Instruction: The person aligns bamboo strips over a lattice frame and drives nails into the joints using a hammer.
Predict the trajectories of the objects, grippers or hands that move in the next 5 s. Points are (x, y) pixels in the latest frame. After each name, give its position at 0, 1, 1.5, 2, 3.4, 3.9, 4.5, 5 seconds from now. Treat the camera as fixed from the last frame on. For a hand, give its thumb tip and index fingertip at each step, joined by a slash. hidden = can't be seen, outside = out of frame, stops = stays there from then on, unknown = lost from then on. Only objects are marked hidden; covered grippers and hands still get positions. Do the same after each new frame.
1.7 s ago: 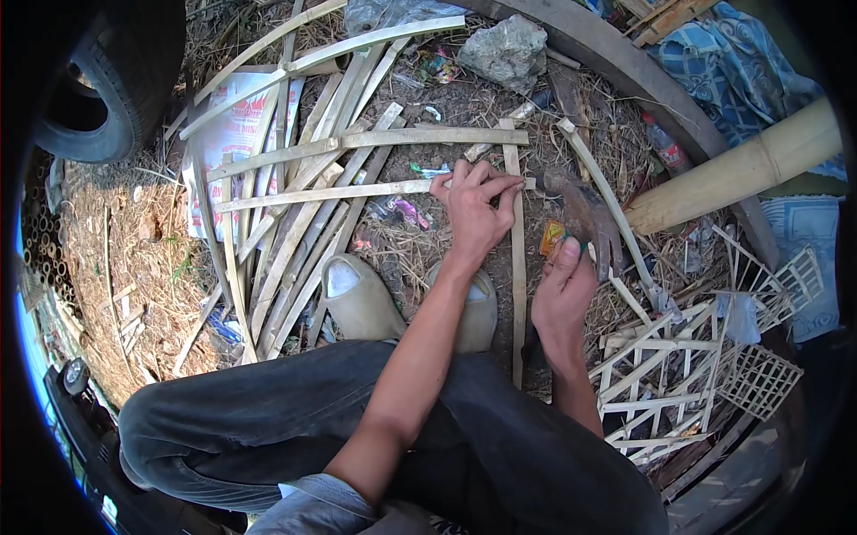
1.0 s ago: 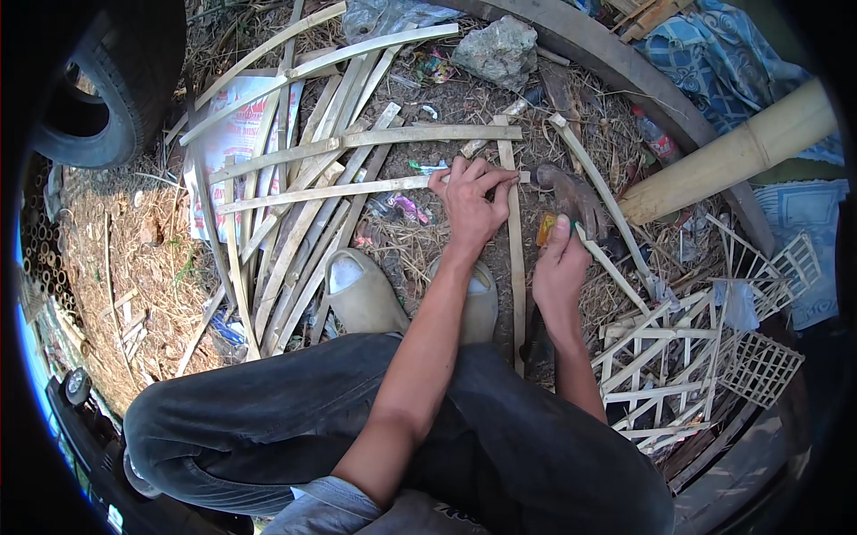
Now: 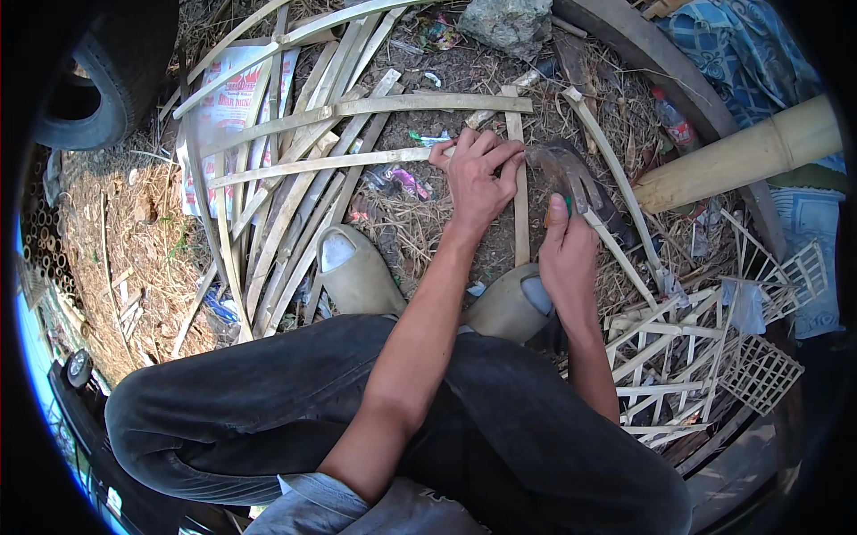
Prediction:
claw hammer with green and black handle: (570, 194) (592, 217) (592, 210) (589, 215) (577, 197) (592, 196) (578, 191) (581, 197)
right hand: (555, 196)/(555, 200) (556, 202)/(561, 191) (561, 204)/(565, 191) (560, 214)/(561, 210) (560, 203)/(569, 212) (586, 205)/(567, 233) (576, 199)/(578, 185) (560, 198)/(564, 194)

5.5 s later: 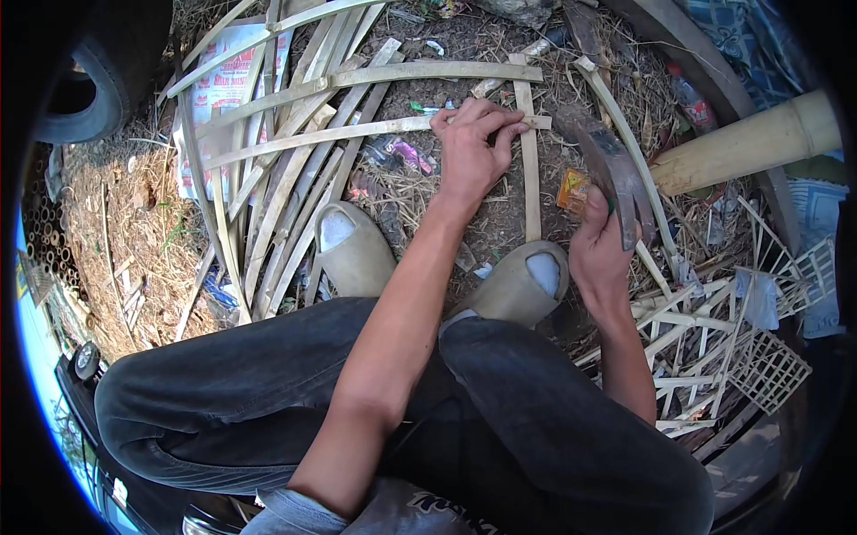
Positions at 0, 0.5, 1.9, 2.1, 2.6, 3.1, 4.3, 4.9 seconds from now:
claw hammer with green and black handle: (607, 182) (619, 196) (583, 128) (558, 140) (585, 138) (597, 176) (617, 181) (590, 163)
right hand: (579, 199)/(589, 180) (575, 191)/(581, 181) (546, 132)/(564, 119) (550, 142)/(556, 123) (563, 130)/(569, 120) (594, 187)/(574, 190) (592, 177)/(586, 171) (577, 166)/(580, 154)

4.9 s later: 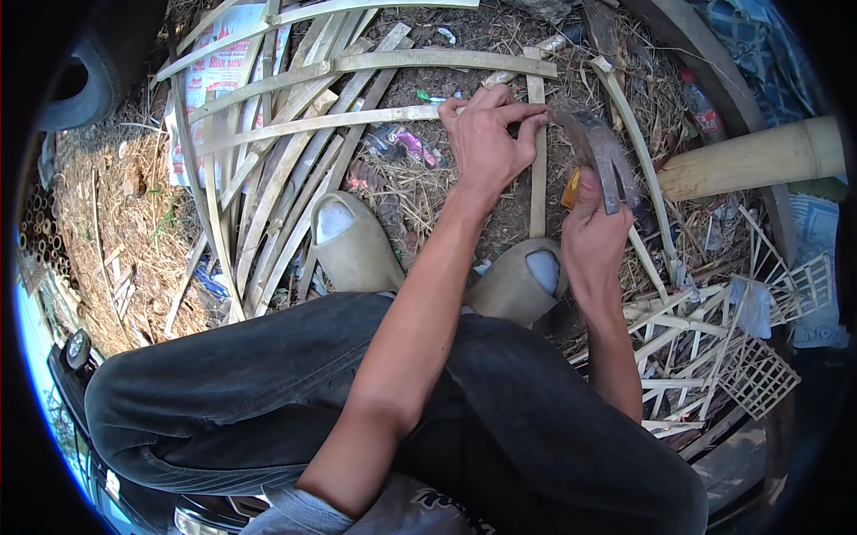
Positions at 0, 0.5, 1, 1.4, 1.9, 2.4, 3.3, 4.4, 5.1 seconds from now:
claw hammer with green and black handle: (596, 163) (589, 169) (606, 169) (620, 169) (626, 153) (580, 129) (607, 133) (622, 161) (581, 178)
left hand: (544, 120)/(537, 109) (546, 122)/(539, 109) (541, 114)/(536, 103) (543, 111)/(535, 100) (540, 124)/(530, 106) (527, 124)/(533, 111) (524, 127)/(522, 110) (528, 127)/(530, 105) (520, 130)/(521, 109)
right hand: (584, 166)/(585, 154) (578, 174)/(579, 173) (588, 175)/(584, 166) (591, 165)/(587, 163) (598, 151)/(593, 156) (554, 124)/(559, 116) (586, 125)/(582, 135) (596, 171)/(590, 162) (566, 193)/(566, 190)

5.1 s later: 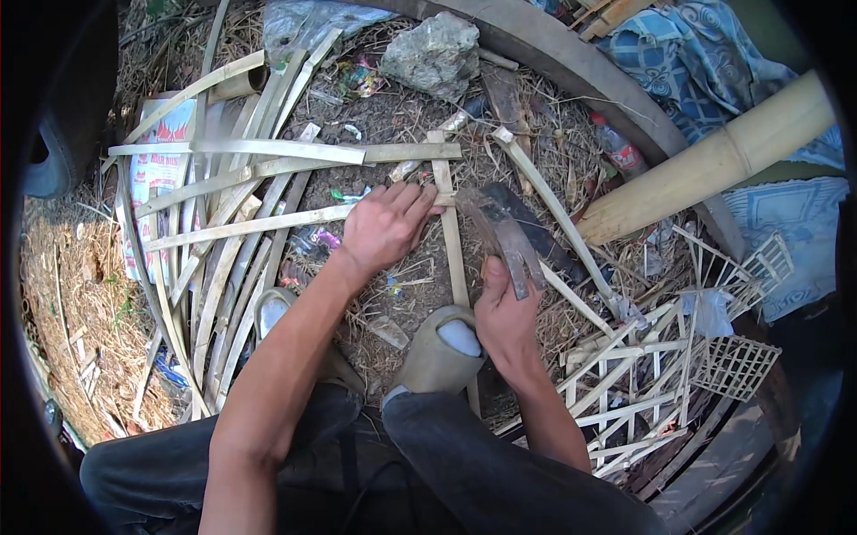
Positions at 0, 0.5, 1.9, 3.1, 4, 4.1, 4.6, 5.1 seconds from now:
claw hammer with green and black handle: (506, 251) (534, 248) (517, 263) (532, 261) (547, 253) (527, 243) (533, 236) (547, 282)
right hand: (492, 269)/(494, 265) (508, 261)/(506, 255) (496, 275)/(491, 277) (537, 277)/(512, 292) (521, 243)/(511, 246) (517, 244)/(506, 249) (525, 242)/(518, 252) (542, 274)/(557, 275)

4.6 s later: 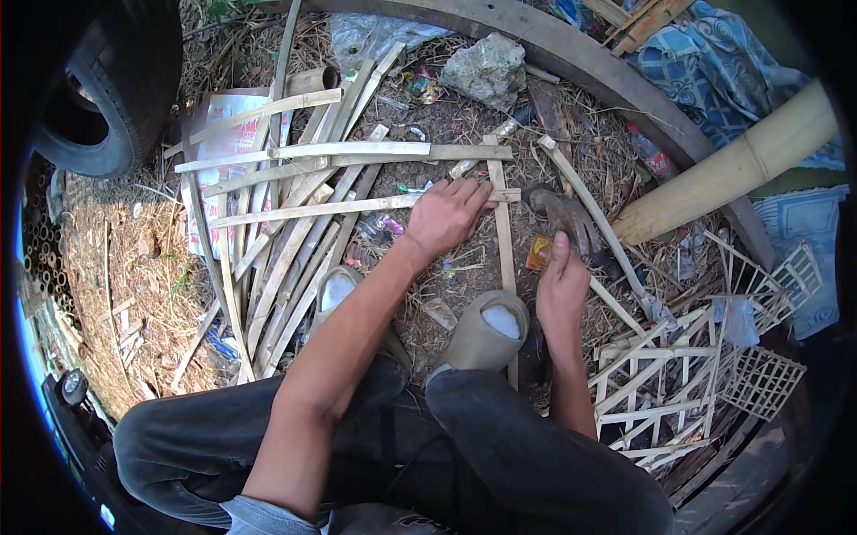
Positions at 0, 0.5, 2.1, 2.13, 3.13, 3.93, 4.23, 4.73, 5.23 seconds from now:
claw hammer with green and black handle: (564, 230) (576, 273) (566, 286) stops
bamboo lattice frame: (364, 205) (373, 206) (472, 207) (471, 207) (492, 173) (482, 185) stops
long bamboo strip: hidden hidden hidden hidden hidden (284, 239) (259, 159) (454, 161) (453, 234)
left hand: (490, 207)/(486, 191) (493, 203)/(479, 195) (329, 178)/(318, 192) (334, 179)/(323, 191) (361, 134)/(341, 150) (341, 200)/(328, 190) (261, 171)/(256, 157) (454, 176)/(443, 172) (314, 270)/(285, 220)
right hand: (556, 235)/(551, 245) (572, 266)/(586, 268) (615, 281)/(615, 280) (611, 282)/(612, 283) (637, 267)/(638, 270) (508, 237)/(526, 223) (438, 196)/(457, 184) (469, 168)/(458, 160) (592, 180)/(572, 175)

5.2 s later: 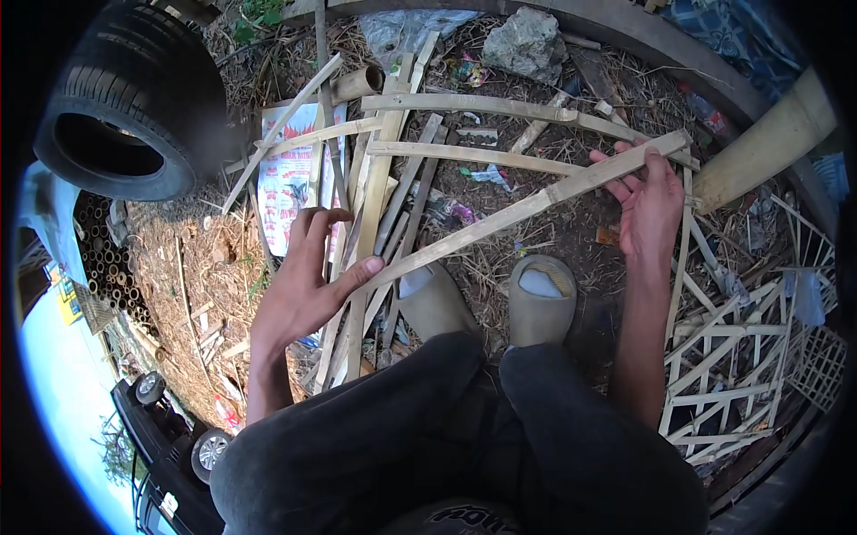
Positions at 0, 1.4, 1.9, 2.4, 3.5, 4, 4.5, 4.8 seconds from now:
long bamboo strip: (516, 214) (473, 194) (472, 186) (476, 185) (483, 170) (443, 171) (443, 171) (461, 173)
right hand: (651, 146)/(630, 142) (516, 190)/(525, 188) (487, 186)/(504, 182) (486, 222)/(502, 180) (572, 204)/(578, 196) (456, 226)/(463, 208) (392, 215)/(389, 200) (411, 224)/(400, 199)

